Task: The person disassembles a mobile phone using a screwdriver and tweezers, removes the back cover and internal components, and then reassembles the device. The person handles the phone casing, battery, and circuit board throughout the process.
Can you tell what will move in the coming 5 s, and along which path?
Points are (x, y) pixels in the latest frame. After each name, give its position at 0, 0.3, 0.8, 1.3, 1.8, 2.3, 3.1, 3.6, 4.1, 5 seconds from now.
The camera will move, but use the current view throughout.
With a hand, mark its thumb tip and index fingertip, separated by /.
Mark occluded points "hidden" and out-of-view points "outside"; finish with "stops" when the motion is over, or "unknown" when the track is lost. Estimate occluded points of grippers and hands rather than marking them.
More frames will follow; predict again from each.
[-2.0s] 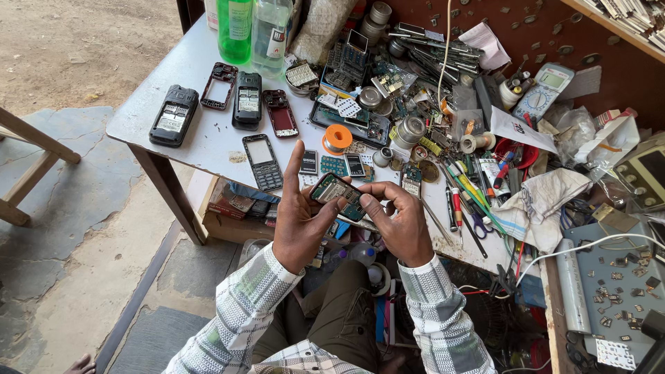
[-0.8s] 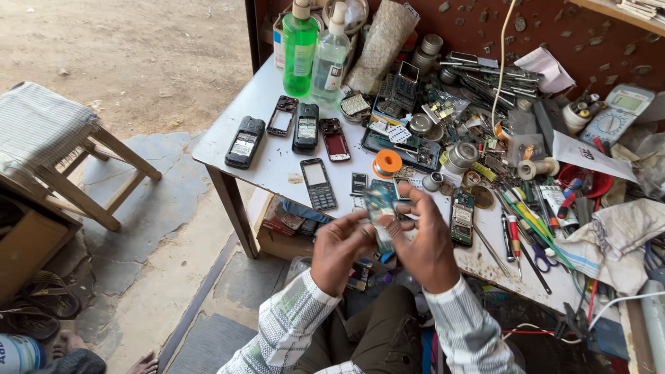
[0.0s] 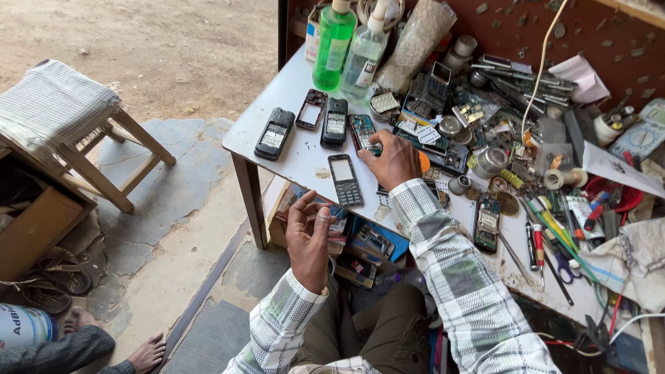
black phone inner frame: hidden (427, 230) (427, 230) (427, 230) (427, 230) (427, 235) (414, 280) (409, 274) (410, 276) (407, 291)
black phone front casing with keypad: (345, 180) (345, 180) (345, 180) (363, 225) (406, 266) (395, 265) (407, 268) (408, 268) (408, 271) (410, 284)
left hand: (326, 210)/(317, 194) (327, 215)/(316, 198) (337, 197)/(301, 189) (347, 249)/(336, 225) (384, 289)/(384, 266) (387, 293)/(377, 248) (394, 276)/(405, 253) (399, 284)/(411, 258) (401, 288)/(402, 256) (410, 297)/(412, 278)
right hand: (356, 151)/(371, 141) (434, 147)/(432, 138) (428, 247)/(446, 217) (417, 255)/(443, 216) (427, 256)/(450, 221) (435, 247)/(436, 223) (419, 306)/(419, 282) (408, 311)/(409, 286) (408, 312)/(409, 288) (413, 293)/(412, 287)

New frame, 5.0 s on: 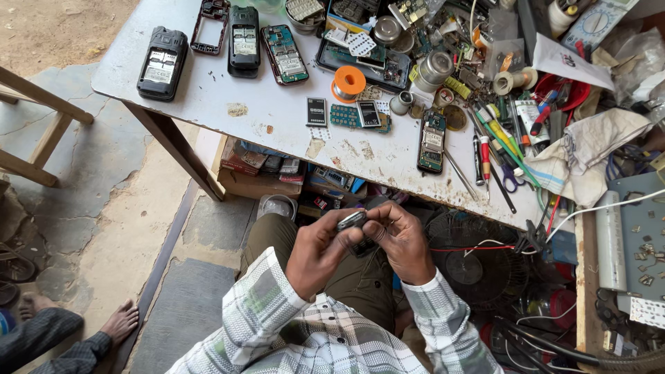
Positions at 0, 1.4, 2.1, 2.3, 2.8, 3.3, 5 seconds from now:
left hand: (360, 231)/(362, 211) (335, 219)/(335, 200) (351, 232)/(357, 221) (355, 235)/(358, 228) (348, 228)/(351, 214) (334, 213)/(337, 202) (344, 219)/(350, 205)
right hand: (366, 224)/(366, 218) (362, 237)/(376, 219) (364, 236)/(369, 225) (360, 236)/(369, 230) (363, 235)/(373, 227) (357, 240)/(367, 222) (432, 343)/(440, 342)

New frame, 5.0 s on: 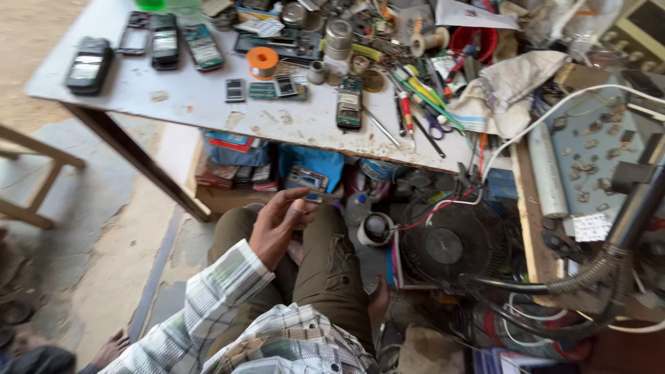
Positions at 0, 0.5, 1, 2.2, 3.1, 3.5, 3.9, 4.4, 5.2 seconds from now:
black phone with open back: (88, 64) (88, 64) (88, 64) (105, 56) (345, 213) (340, 214) (330, 223) (309, 206) (305, 188)
thin black tweezers: (429, 138) (429, 138) (429, 138) (429, 138) (429, 138) (442, 158) (363, 229) (345, 203) (317, 162)
left hand: (299, 203)/(307, 192) (295, 228)/(313, 220) (271, 210)/(287, 203) (139, 78)/(53, 20) (342, 223)/(350, 193) (336, 229)/(342, 188) (330, 228)/(332, 190) (316, 216)/(307, 183) (312, 198)/(307, 164)
right hand: (425, 333)/(436, 332) (412, 274)/(424, 268) (284, 209)/(305, 164) (300, 233)/(311, 192) (442, 204)/(453, 153) (467, 196)/(468, 171) (405, 260)/(399, 223) (327, 201)/(328, 189) (329, 183)/(330, 171)

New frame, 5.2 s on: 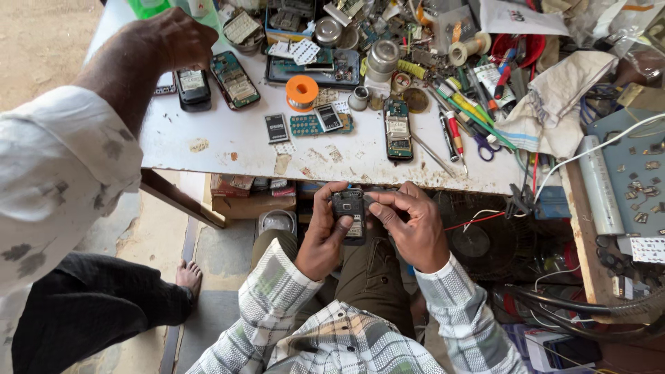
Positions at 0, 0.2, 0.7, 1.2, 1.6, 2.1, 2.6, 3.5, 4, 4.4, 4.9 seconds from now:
black phone with open back: (349, 215) (347, 216) (351, 202) (341, 180) (337, 170) (338, 165) (336, 159) (337, 158) (340, 160) (344, 164) (338, 163)
thin black tweezers: (372, 199) (372, 197) (373, 196) (374, 196) (370, 189) (364, 190) (361, 175) (357, 163) (362, 168) stops
left hand: (353, 220)/(345, 185) (350, 219)/(346, 182) (355, 207)/(339, 170) (339, 178)/(318, 144) (336, 167)/(311, 134) (341, 161)/(312, 120) (338, 157)/(309, 121) (343, 160)/(310, 122) (353, 179)/(321, 118) (364, 187)/(328, 122) (356, 183)/(325, 123)
right hand: (373, 207)/(372, 193) (371, 206)/(369, 191) (368, 199)/(369, 180) (382, 205)/(383, 189) (375, 202)/(375, 184) (372, 196)/(371, 186) (365, 187)/(366, 169) (361, 175)/(362, 157) (367, 171)/(369, 161) (369, 176)/(368, 165) (361, 176)/(362, 163)

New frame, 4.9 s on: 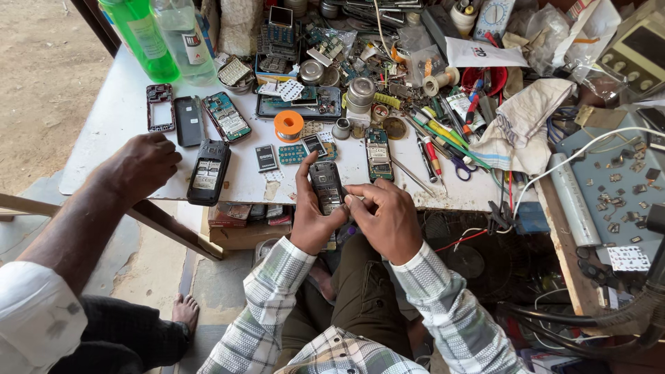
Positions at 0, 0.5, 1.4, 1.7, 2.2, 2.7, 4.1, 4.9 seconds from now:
black phone with open back: (327, 189) (329, 190) (320, 166) (324, 171) (332, 175) (323, 170) (318, 170) (317, 166)
left hand: (345, 207)/(313, 152) (346, 209)/(319, 155) (342, 187)/(298, 135) (346, 190)/(307, 139) (353, 192)/(318, 146) (345, 188)/(309, 138) (336, 178)/(299, 138) (342, 184)/(300, 134)
right hand: (349, 200)/(349, 187) (354, 195)/(351, 185) (356, 189)/(354, 178) (354, 190)/(350, 175) (357, 193)/(357, 182) (352, 188)/(347, 174) (355, 201)/(354, 189) (358, 199)/(351, 185)

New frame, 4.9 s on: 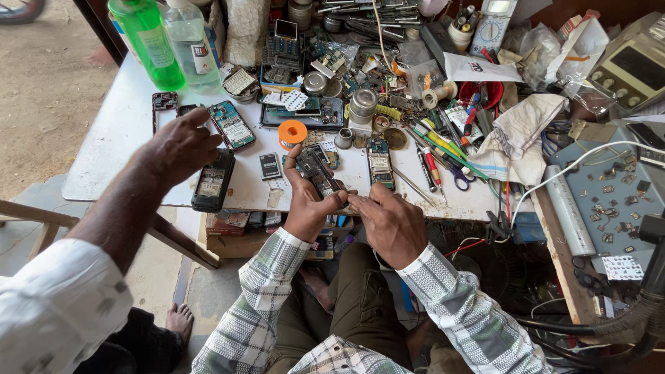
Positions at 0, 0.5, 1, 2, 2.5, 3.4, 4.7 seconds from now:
black phone with open back: (318, 175) (323, 174) (326, 176) stops
thin black tweezers: (348, 197) (344, 189) (347, 186) (349, 186) (343, 186) (346, 180) (346, 174)
left hand: (342, 193)/(302, 143) (343, 195)/(305, 142) (349, 193)/(310, 147) (352, 194)/(317, 148) (347, 197)/(316, 144) (349, 194)/(315, 150) (355, 187)/(318, 149)
right hand: (359, 207)/(352, 193) (354, 195)/(350, 181) (354, 193)/(351, 178) (354, 190)/(352, 181) (356, 194)/(349, 180) (353, 184)/(348, 175) (348, 178)/(349, 168)

